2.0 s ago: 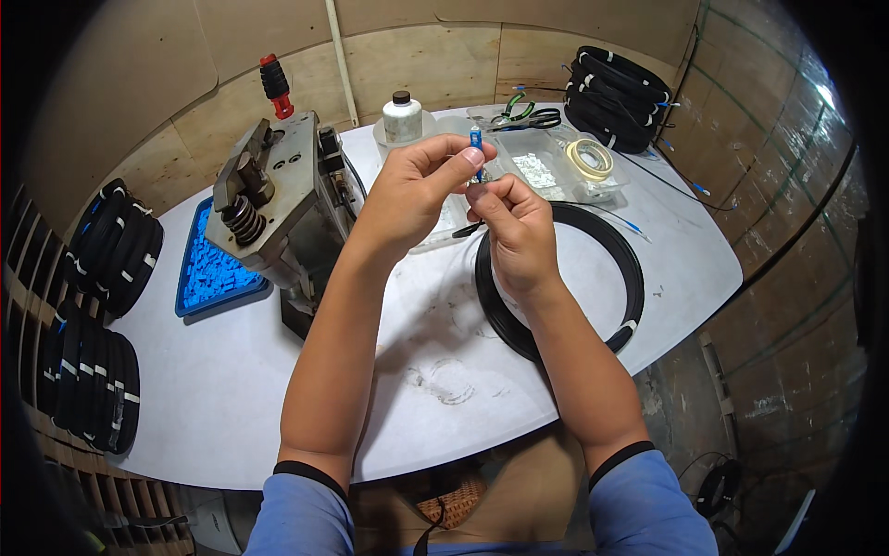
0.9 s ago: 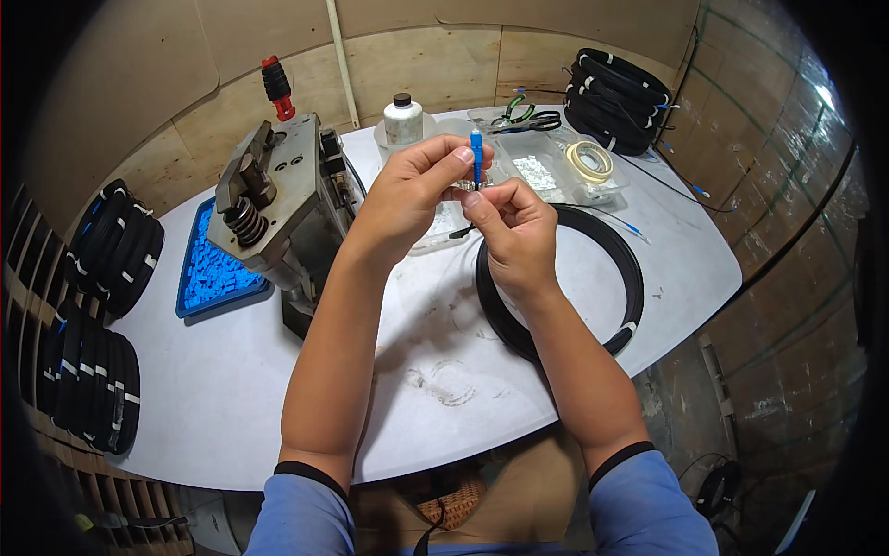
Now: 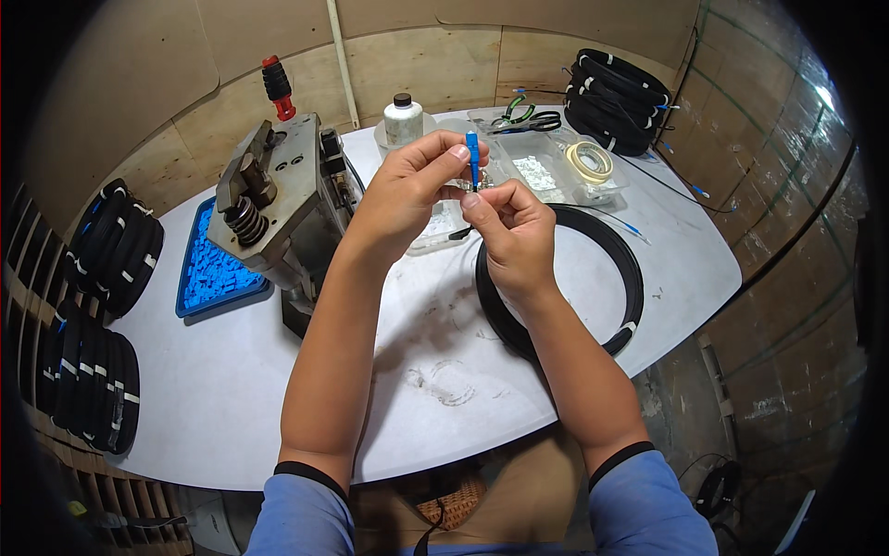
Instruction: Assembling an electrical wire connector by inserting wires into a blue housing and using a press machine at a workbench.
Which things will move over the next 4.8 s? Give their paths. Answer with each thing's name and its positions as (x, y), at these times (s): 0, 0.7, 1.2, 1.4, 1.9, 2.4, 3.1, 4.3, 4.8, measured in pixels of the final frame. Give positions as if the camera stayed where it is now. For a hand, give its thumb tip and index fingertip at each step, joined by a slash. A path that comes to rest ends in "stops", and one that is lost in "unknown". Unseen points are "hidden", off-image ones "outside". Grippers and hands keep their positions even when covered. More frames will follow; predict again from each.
blue connector on black cable: (472, 149) (473, 150) (472, 149) (476, 153) (475, 150) (470, 151) (473, 151) (458, 161) (454, 161)
left hand: (465, 149)/(483, 155) (467, 152)/(485, 154) (467, 150)/(483, 154) (469, 154)/(488, 159) (450, 229)/(442, 216) (437, 243)/(425, 241) (432, 156)/(429, 162) (421, 123)/(432, 127) (424, 129)/(435, 129)

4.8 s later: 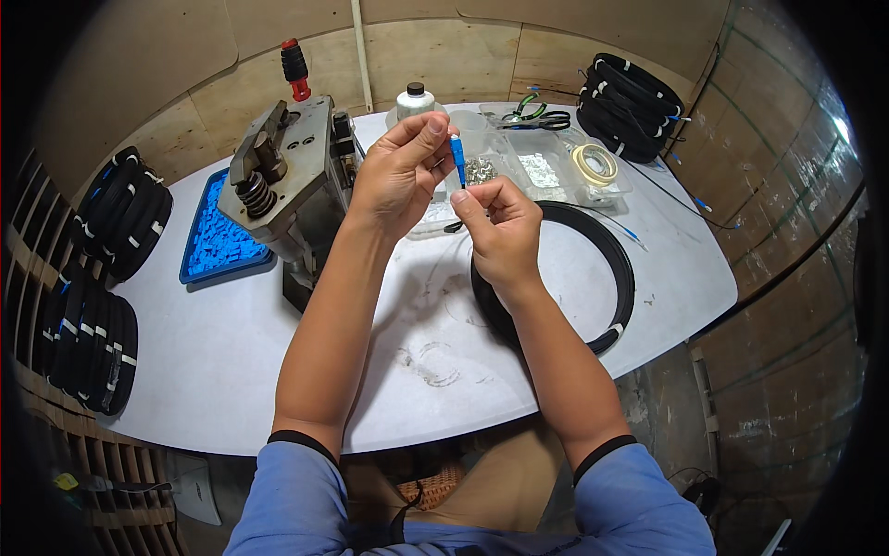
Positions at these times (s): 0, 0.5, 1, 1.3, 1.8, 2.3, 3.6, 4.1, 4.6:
left hand: (430, 121)/(441, 121) (435, 125)/(447, 119) (449, 130)/(454, 123) (468, 148)/(462, 120) (472, 154)/(463, 124) (470, 154)/(463, 127) (469, 155)/(474, 155) stops

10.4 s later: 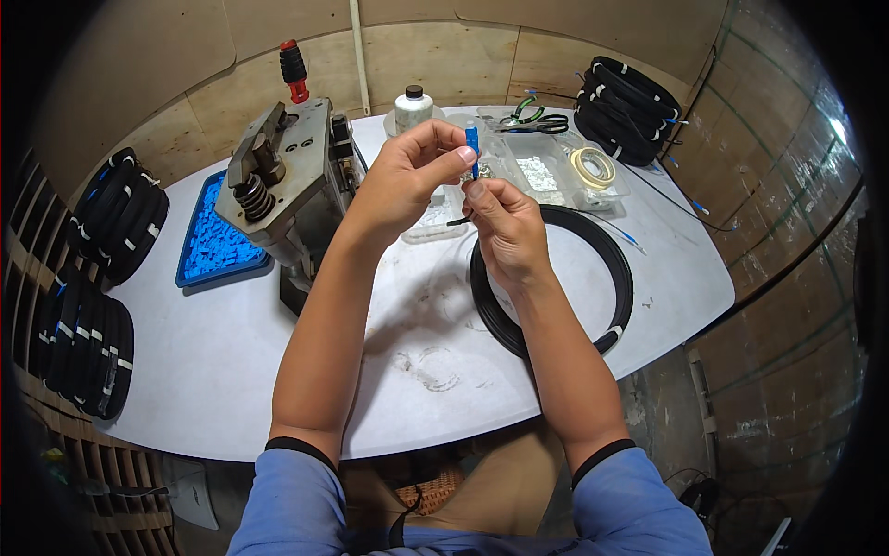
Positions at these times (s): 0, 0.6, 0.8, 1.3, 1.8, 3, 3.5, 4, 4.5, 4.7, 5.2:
blue connector on black cable: (472, 143) (463, 140) (470, 143) (468, 141) (474, 144) (470, 153) (469, 150) (467, 149) (469, 150) (478, 149) (542, 208)
small translucent dust cap: (469, 124) (459, 122) (469, 126) (464, 124) (475, 129) (467, 132) (468, 130) (466, 130) (470, 129) (479, 129) (561, 195)
left hand: (468, 153)/(470, 152) (465, 151)/(466, 144) (474, 157)/(470, 147) (472, 153)/(467, 144) (479, 160)/(473, 150) (460, 154)/(473, 156) (461, 153)/(476, 155) (458, 152)/(474, 155) (460, 151)/(476, 156) (466, 153)/(479, 159) (471, 161)/(480, 167)
right hand: (475, 188)/(464, 187) (471, 189)/(469, 180) (471, 188)/(472, 175) (473, 186)/(470, 178) (471, 187)/(467, 183) (475, 193)/(468, 199) (473, 191)/(468, 196) (471, 193)/(466, 198) (470, 192)/(466, 197) (471, 192)/(468, 197) (510, 232)/(507, 226)

